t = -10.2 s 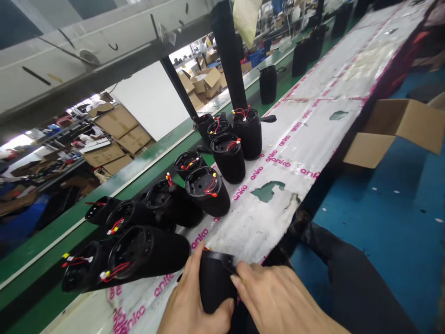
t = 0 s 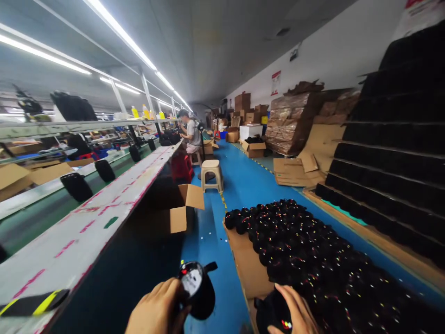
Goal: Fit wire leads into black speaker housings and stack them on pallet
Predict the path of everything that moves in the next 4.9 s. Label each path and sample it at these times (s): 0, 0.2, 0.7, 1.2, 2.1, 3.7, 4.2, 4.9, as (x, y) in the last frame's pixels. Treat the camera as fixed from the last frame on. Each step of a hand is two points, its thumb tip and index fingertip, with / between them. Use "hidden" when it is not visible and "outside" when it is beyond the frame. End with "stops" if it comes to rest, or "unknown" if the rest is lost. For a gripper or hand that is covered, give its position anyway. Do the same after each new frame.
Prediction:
black speaker housing with wire leads: (197, 289) (217, 240) (231, 223) (233, 222) (236, 230) hidden hidden (239, 233)
black speaker housing with wire leads: (275, 314) (254, 263) (245, 232) (243, 229) (246, 226) stops
left hand: (183, 302)/(182, 296) (214, 243)/(213, 239) (231, 225)/(230, 222) (232, 224)/(231, 221) (242, 228)/(241, 224) unknown
right hand: (283, 318)/(278, 285) (259, 266)/(256, 243) (249, 236)/(244, 224) (246, 234)/(242, 223) (247, 227)/(246, 222) (252, 230)/(250, 230) (253, 228)/(250, 229) (250, 234)/(246, 223)

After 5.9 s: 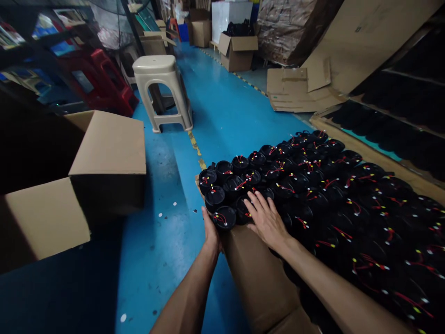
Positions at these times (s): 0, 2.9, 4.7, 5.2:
black speaker housing with wire leads: (224, 219) (217, 249) stops
black speaker housing with wire leads: hidden hidden (260, 243) (260, 265)

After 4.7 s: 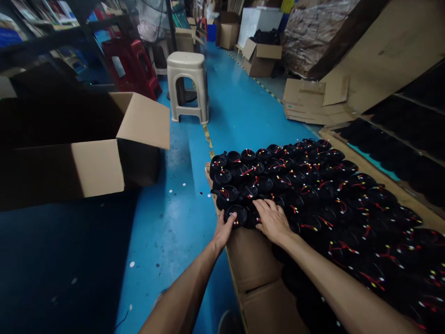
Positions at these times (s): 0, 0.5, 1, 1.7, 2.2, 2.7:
right hand: (253, 218)/(252, 204) (255, 292)/(243, 257) unknown

